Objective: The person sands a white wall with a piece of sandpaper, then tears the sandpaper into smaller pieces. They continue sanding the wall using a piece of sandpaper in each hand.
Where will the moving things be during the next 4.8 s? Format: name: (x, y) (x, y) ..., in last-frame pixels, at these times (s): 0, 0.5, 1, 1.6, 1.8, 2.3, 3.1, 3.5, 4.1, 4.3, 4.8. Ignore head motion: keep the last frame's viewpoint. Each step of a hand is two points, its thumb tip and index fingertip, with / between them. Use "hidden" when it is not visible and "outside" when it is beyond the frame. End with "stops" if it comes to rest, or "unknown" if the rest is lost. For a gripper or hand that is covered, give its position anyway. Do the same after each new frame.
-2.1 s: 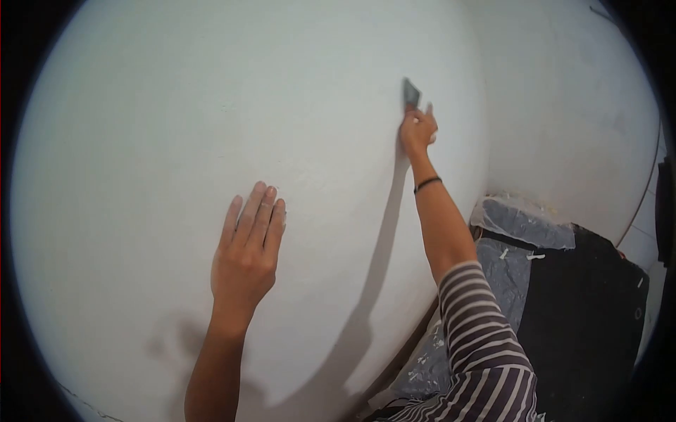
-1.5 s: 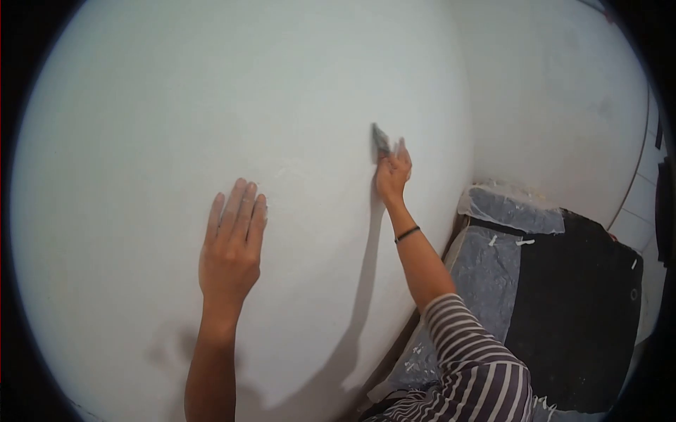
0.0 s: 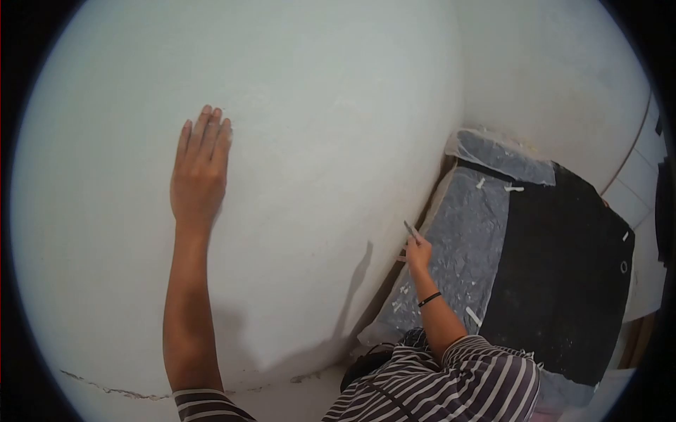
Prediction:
flat grey rectangular scraper blade: (411, 232) (460, 237) (412, 230) (349, 245) (350, 255) (338, 244) (336, 243) (346, 233) (349, 232) (329, 251) (341, 237)
folded grey sandpaper with yellow backing: hidden hidden (180, 247) (254, 249) (282, 242) (281, 242) (283, 241) stops
left hand: (223, 140)/(225, 120) (233, 164)/(237, 146) (198, 251)/(195, 236) (266, 259)/(269, 244) (289, 253)/(294, 239) (286, 257)/(292, 244) (290, 256)/(294, 245) (292, 257)/(296, 246) stops
right hand: (409, 235)/(410, 226) (458, 238)/(455, 234) (408, 229)/(406, 222) (348, 248)/(352, 238) (345, 256)/(349, 245) (322, 247)/(331, 234) (326, 244)/(331, 233) (332, 237)/(337, 226) (335, 236)/(339, 227) (318, 256)/(321, 244) (329, 239)/(333, 228)

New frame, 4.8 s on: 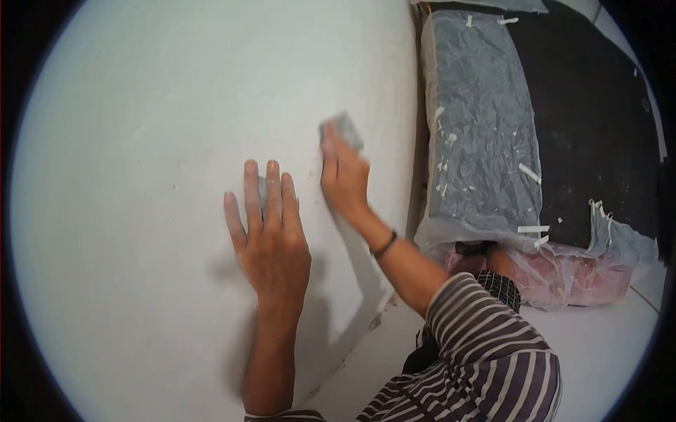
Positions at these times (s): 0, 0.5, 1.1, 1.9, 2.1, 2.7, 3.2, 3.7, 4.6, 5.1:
flat grey rectangular scraper blade: (342, 134) (334, 173) (336, 195) (364, 143) (382, 181) (400, 238) (396, 236) (401, 240) stops
folded grey sandpaper with yellow backing: (263, 189) (264, 200) (271, 212) (283, 211) (306, 212) (417, 257) (413, 241) (418, 244) stops
left hand: (287, 200)/(284, 180) (289, 212)/(285, 193) (296, 224)/(288, 201) (302, 219)/(291, 199) (323, 216)/(316, 198) (403, 252)/(406, 247) (402, 247)/(403, 243) (411, 250)/(409, 250) (413, 250)/(412, 250) (406, 247)/(411, 248)
right hand: (327, 146)/(325, 128) (325, 183)/(317, 159) (325, 209)/(320, 188) (353, 148)/(353, 136) (379, 191)/(380, 178) (412, 234)/(407, 231) (415, 242)/(418, 228) (421, 246)/(429, 239) (430, 229)/(430, 234) (430, 222)/(430, 229)

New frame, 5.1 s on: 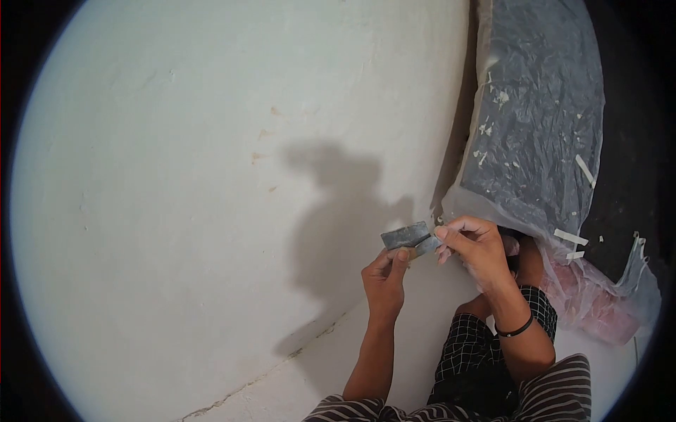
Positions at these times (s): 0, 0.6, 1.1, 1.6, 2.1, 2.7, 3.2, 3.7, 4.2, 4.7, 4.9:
flat grey rectangular scraper blade: (405, 235) (403, 231) (354, 231) (214, 267) (195, 257) (256, 290) (292, 314) (185, 319) (180, 294) stops
folded grey sandpaper with yellow backing: (423, 249) (426, 253) (411, 236) (383, 177) (362, 162) (307, 305) (326, 332) (366, 231) (295, 208) (300, 191) (290, 187)
left hand: (403, 250)/(411, 249) (396, 245)/(408, 244) (356, 247)/(362, 244) (223, 282)/(220, 269) (206, 268)/(205, 254) (270, 300)/(266, 286) (300, 320)/(295, 319) (207, 325)/(196, 324) (191, 296)/(183, 295) stops
right hand: (440, 230)/(438, 238) (424, 260)/(418, 256) (414, 236)/(398, 243) (417, 167)/(368, 168) (374, 164)/(360, 152) (313, 308)/(309, 296) (330, 337)/(319, 316) (347, 233)/(345, 203) (288, 209)/(290, 178) (289, 205)/(278, 184) (291, 196)/(277, 176)

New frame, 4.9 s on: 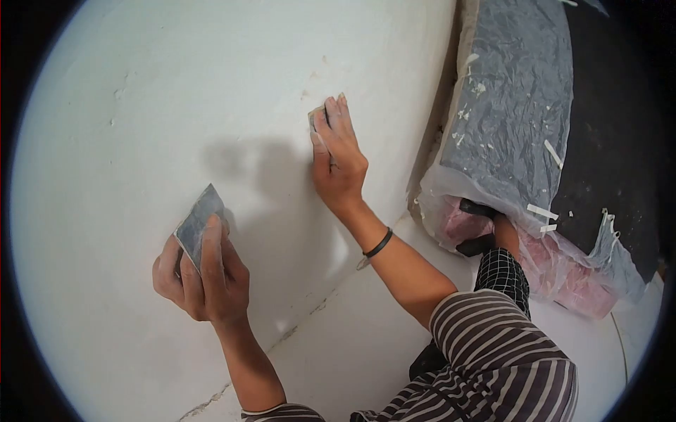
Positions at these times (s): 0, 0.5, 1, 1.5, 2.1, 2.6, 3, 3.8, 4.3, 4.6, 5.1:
flat grey rectangular scraper blade: (201, 223) (202, 222) (205, 222) (207, 225) (208, 224) (207, 225) (209, 224) (208, 224) (208, 227) (245, 375) (232, 357)
folded grey sandpaper with yellow backing: (322, 124) (322, 128) (314, 149) (323, 146) (310, 161) (325, 140) (322, 144) (312, 121) (323, 98) (324, 114) (338, 73)
left hand: (209, 226)/(210, 219) (212, 224)/(214, 215) (212, 226)/(215, 218) (214, 229)/(220, 222) (218, 226)/(222, 222) (214, 230)/(221, 223) (214, 229)/(222, 223) (218, 228)/(222, 222) (223, 232)/(218, 226) outside/(246, 370) outside
right hand: (319, 136)/(315, 111) (319, 148)/(308, 124) (323, 154)/(311, 128) (314, 151)/(313, 128) (299, 176)/(293, 154) (306, 159)/(303, 136) (309, 158)/(305, 137) (300, 128)/(296, 102) (299, 114)/(296, 91) (303, 136)/(296, 112) (321, 101)/(316, 77)

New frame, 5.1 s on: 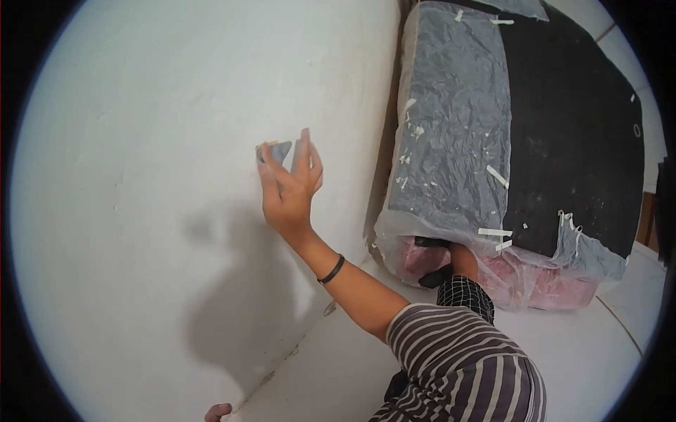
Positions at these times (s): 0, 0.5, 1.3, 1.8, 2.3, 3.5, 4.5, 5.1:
flat grey rectangular scraper blade: (214, 374) (205, 364) (179, 273) stops
folded grey sandpaper with yellow backing: (276, 155) (260, 196) (266, 177) (277, 144) (277, 152) (279, 156) (272, 159) (263, 169)
left hand: outside (241, 390)/(210, 364) (199, 286)/(186, 267) (201, 289)/(188, 270) (200, 289)/(188, 272) (200, 288)/(186, 271) stops
right hand: (264, 180)/(259, 160) (252, 210)/(248, 189) (254, 195)/(248, 172) (265, 156)/(263, 136) (265, 160)/(264, 141) (267, 166)/(264, 146) (258, 173)/(255, 154) (250, 187)/(246, 166)

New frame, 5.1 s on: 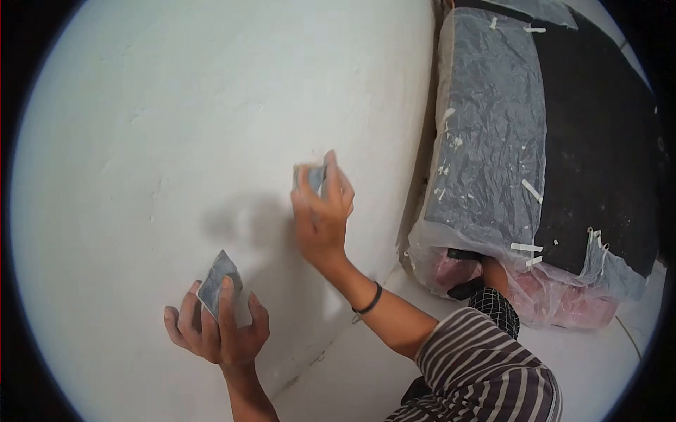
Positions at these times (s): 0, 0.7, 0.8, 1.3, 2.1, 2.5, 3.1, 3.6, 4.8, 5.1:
folded grey sandpaper with yellow backing: (311, 179) (331, 170) (341, 144) (321, 160) (326, 192) (315, 156) (316, 169) (323, 204) (321, 222) (324, 209)
right hand: (296, 197)/(293, 175) (319, 182)/(317, 163) (327, 157)/(327, 137) (310, 180)/(306, 158) (315, 213)/(312, 195) (304, 175)/(299, 156) (305, 193)/(300, 174) (314, 223)/(308, 210) (309, 239)/(301, 226) (314, 231)/(308, 217)

